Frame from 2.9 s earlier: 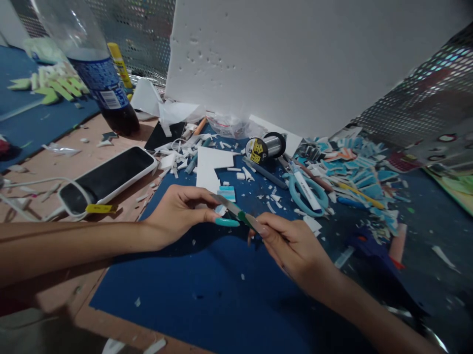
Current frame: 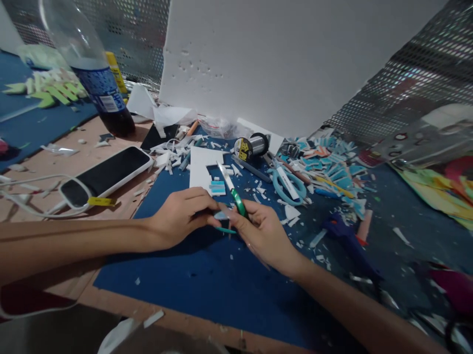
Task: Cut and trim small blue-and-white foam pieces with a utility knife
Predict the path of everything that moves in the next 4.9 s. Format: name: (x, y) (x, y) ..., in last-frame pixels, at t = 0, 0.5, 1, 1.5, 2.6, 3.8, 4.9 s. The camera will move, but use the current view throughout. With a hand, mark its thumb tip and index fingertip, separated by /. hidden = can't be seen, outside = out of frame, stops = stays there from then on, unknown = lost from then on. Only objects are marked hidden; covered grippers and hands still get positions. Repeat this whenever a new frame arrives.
green-handled utility knife: (236, 198) (241, 194) (280, 198) (247, 201) hidden hidden hidden
small angular white foam piece: (221, 214) (234, 208) (239, 209) stops
notched white foam sheet: (202, 166) (202, 166) (205, 178) (202, 193) (198, 197) stops
left hand: (223, 215)/(218, 213) (223, 223)/(219, 189) (207, 208)/(213, 174) (201, 229)/(205, 186) (181, 272)/(218, 232) (179, 273)/(219, 231) (182, 267)/(219, 233)
right hand: (225, 206)/(232, 223) (233, 202)/(244, 215) (272, 199)/(290, 215) (237, 218)/(256, 221) (261, 225)/(225, 220) (263, 222)/(222, 218) unknown

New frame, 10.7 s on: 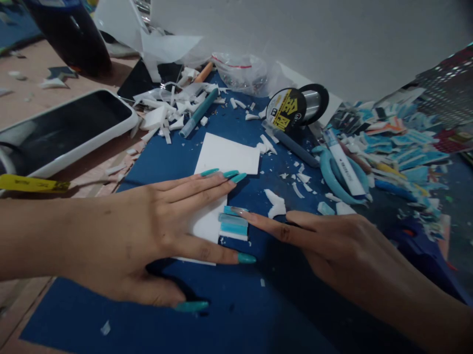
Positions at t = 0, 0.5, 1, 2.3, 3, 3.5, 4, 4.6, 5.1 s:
green-handled utility knife: hidden hidden hidden (312, 208) (298, 222) (284, 221) (279, 220) (283, 215) (283, 215)
pale blue foam strip: (234, 219) (234, 219) (234, 219) (268, 214) (278, 199) stops
left hand: (178, 301)/(243, 261) (178, 292)/(242, 256) (183, 300)/(246, 260) (185, 298)/(240, 264) (176, 294)/(241, 266) (181, 300)/(242, 266) (183, 290)/(242, 267) (180, 287)/(242, 270) (180, 291)/(244, 276)
right hand: (316, 231)/(244, 213) (331, 230)/(273, 214) unknown

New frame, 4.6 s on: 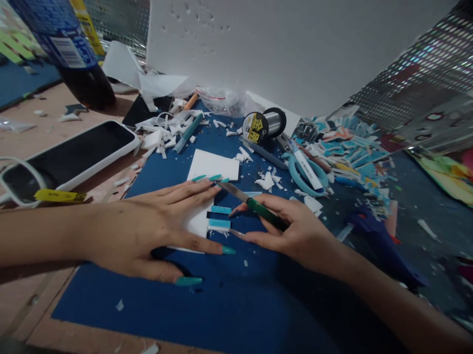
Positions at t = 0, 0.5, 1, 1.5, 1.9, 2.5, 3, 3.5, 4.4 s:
green-handled utility knife: (257, 206) (257, 206) (248, 220) (272, 211) (288, 202) (266, 231) (282, 200) (287, 202) (288, 183)
notched white foam sheet: (204, 191) (204, 191) (204, 191) (204, 191) (203, 191) (199, 189) (198, 188) (213, 162) (213, 162)
bright blue foam strip: (220, 223) (220, 224) (221, 225) (234, 222) (244, 219) (219, 243) (241, 216) (240, 225) hidden
left hand: (179, 271)/(226, 248) (179, 273)/(227, 252) (179, 271)/(232, 246) (177, 273)/(227, 254) (177, 265)/(225, 250) (184, 229)/(213, 200) (183, 234)/(214, 200) (225, 234)/(226, 208) (227, 260)/(208, 247)
right hand: (242, 232)/(238, 216) (241, 232)/(238, 219) (238, 239)/(236, 221) (251, 236)/(248, 216) (260, 230)/(259, 213) (244, 253)/(233, 217) (256, 230)/(253, 215) (258, 228)/(253, 226) (266, 194)/(261, 207)

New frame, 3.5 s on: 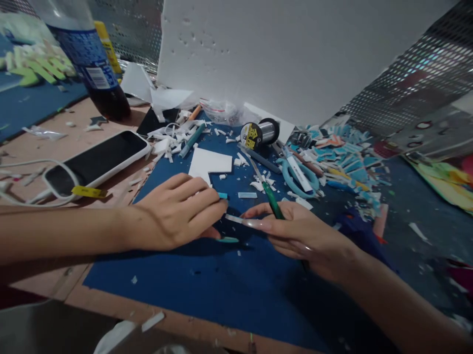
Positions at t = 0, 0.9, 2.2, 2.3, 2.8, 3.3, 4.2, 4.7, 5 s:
green-handled utility knife: (272, 200) (275, 185) (259, 194) (257, 195) (248, 203) (247, 206) (273, 214) (274, 208) (274, 203)
notched white foam sheet: (204, 169) (204, 169) (204, 169) (204, 169) (204, 169) (204, 169) (203, 184) (203, 190) (202, 190)
bright blue foam strip: (234, 218) hidden hidden hidden (241, 226) (240, 236) (249, 219) (247, 207) (249, 203)
left hand: (221, 226)/(222, 204) (222, 249)/(207, 239) (237, 206)/(224, 213) (236, 212)/(224, 217) (239, 224)/(227, 233) (229, 214)/(221, 227) (205, 230)/(211, 172) (199, 232)/(211, 176) (198, 231)/(212, 175)
right hand: (246, 220)/(245, 220) (257, 193)/(253, 205) (248, 198)/(248, 220) (246, 199)/(248, 222) (239, 204)/(238, 225) (241, 221)/(243, 235) (257, 231)/(259, 212) (258, 219)/(254, 205) (259, 214)/(256, 200)

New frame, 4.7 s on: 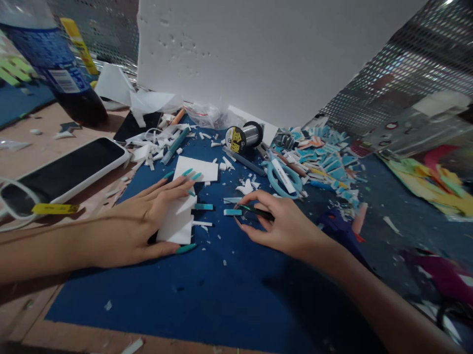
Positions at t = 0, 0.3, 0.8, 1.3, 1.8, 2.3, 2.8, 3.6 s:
green-handled utility knife: (259, 211) (258, 207) (266, 203) (259, 178) (258, 202) (232, 202) (234, 208) (230, 241)
notched white foam sheet: (185, 199) (184, 198) (182, 197) (181, 199) (182, 205) (179, 212) (180, 221) (176, 246)
left hand: (182, 243)/(193, 183) (181, 242)/(194, 182) (180, 247)/(191, 190) (177, 245)/(195, 182) (174, 247)/(194, 191) (169, 253)/(195, 197) (164, 274)/(201, 199) (173, 286)/(189, 196)
right hand: (243, 224)/(240, 210) (244, 219)/(241, 205) (245, 216)/(247, 196) (257, 194)/(250, 193) (238, 214)/(242, 206) (227, 210)/(221, 215) (235, 219)/(227, 206) (237, 249)/(218, 216)

